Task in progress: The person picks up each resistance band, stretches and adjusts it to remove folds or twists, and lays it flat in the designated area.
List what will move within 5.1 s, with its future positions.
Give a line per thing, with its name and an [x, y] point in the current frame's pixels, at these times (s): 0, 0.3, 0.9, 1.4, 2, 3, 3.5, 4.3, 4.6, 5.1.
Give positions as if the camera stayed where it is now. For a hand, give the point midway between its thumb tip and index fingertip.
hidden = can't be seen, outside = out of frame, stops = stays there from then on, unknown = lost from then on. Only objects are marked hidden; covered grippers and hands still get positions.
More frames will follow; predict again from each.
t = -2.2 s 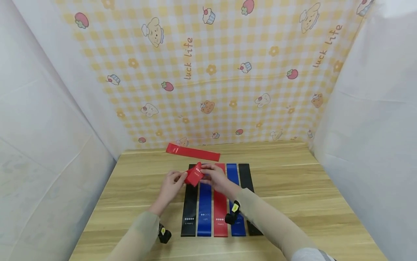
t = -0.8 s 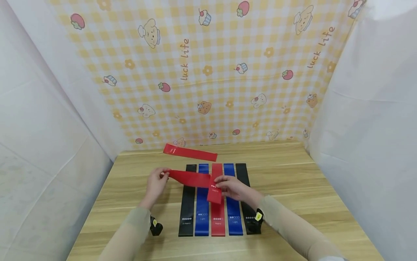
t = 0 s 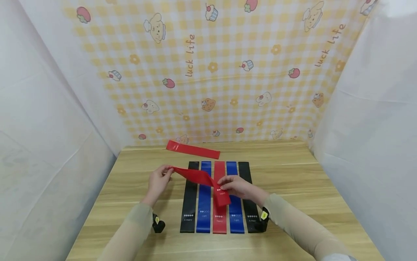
red resistance band: [203, 178] [203, 188] [203, 187] [205, 185] [209, 187] [217, 188] [224, 188] [233, 187] [238, 187] [242, 187]
left hand: [170, 170] [170, 169] [168, 172] [169, 171] [175, 167] [186, 164] [195, 161] [208, 159] [215, 158] [224, 157]
right hand: [216, 187] [217, 190] [221, 194] [225, 190] [229, 196] [235, 200] [239, 204] [246, 204] [250, 205] [253, 206]

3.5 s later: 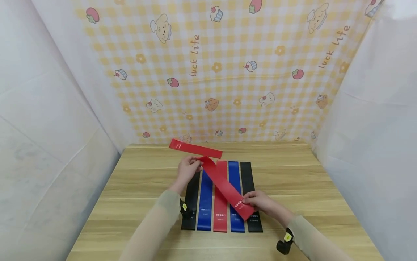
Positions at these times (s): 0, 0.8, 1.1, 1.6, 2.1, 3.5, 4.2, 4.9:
red resistance band: [225, 187] [234, 186] [239, 186] [244, 186] [250, 188] [265, 194] stops
left hand: [197, 160] [211, 158] [218, 157] [227, 156] [236, 157] [259, 164] [263, 169] [266, 175]
right hand: [240, 203] [248, 203] [251, 204] [254, 205] [260, 209] [272, 216] stops

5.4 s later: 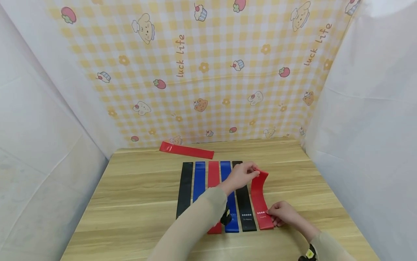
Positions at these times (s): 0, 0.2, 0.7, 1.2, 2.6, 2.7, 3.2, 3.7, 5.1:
left hand: [258, 174] [258, 174] [255, 183] [249, 186] [253, 181] [253, 182] [250, 189] [251, 188] [256, 189]

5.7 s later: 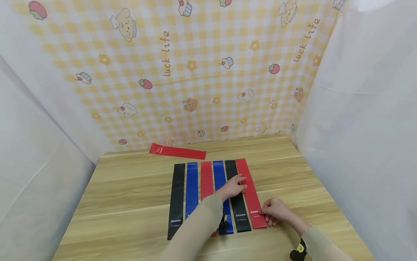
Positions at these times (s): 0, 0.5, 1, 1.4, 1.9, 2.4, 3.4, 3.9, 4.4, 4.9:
red resistance band: [250, 192] [242, 187] stops
red resistance band: [177, 152] [177, 152] [177, 152] [177, 152] [177, 152] [177, 152] [174, 153] [169, 154] stops
left hand: [245, 183] [237, 180] [207, 171] [188, 167] [184, 171] [184, 171] [178, 162] [175, 158] [175, 162] [175, 162]
right hand: [259, 216] [260, 209] [231, 184] [211, 165] [203, 161] [197, 162] [182, 156] [170, 162] [181, 162] [197, 168]

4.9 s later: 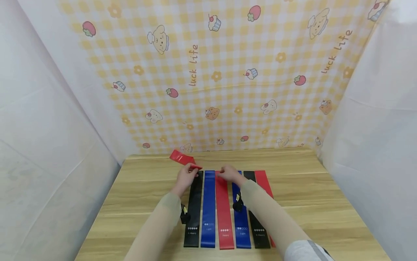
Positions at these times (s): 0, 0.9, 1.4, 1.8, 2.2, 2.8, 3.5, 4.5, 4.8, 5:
red resistance band: [191, 162] [192, 162] [191, 162] [190, 162] [186, 163] [178, 168] [181, 170] [195, 182] [199, 183] [201, 183]
left hand: [196, 169] [197, 169] [196, 169] [193, 169] [187, 168] [179, 173] [168, 184] [181, 195] [188, 195] [191, 199]
right hand: [216, 175] [218, 176] [199, 168] [193, 168] [188, 167] [177, 164] [193, 152] [216, 156] [220, 156] [222, 156]

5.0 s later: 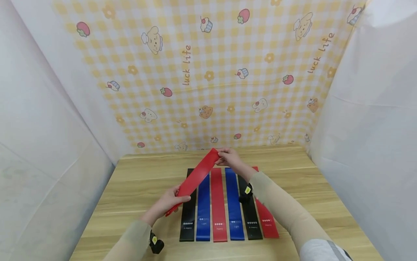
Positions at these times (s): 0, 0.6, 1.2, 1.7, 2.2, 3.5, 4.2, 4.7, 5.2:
red resistance band: [195, 178] [199, 182] [201, 185] [202, 186] [203, 186] [209, 185] [215, 184] [222, 184] [232, 182]
left hand: [186, 195] [187, 198] [187, 198] [189, 200] [190, 202] [194, 207] [202, 211] [211, 212] [223, 209]
right hand: [216, 153] [219, 157] [221, 157] [221, 157] [221, 155] [222, 155] [228, 154] [234, 154] [244, 152]

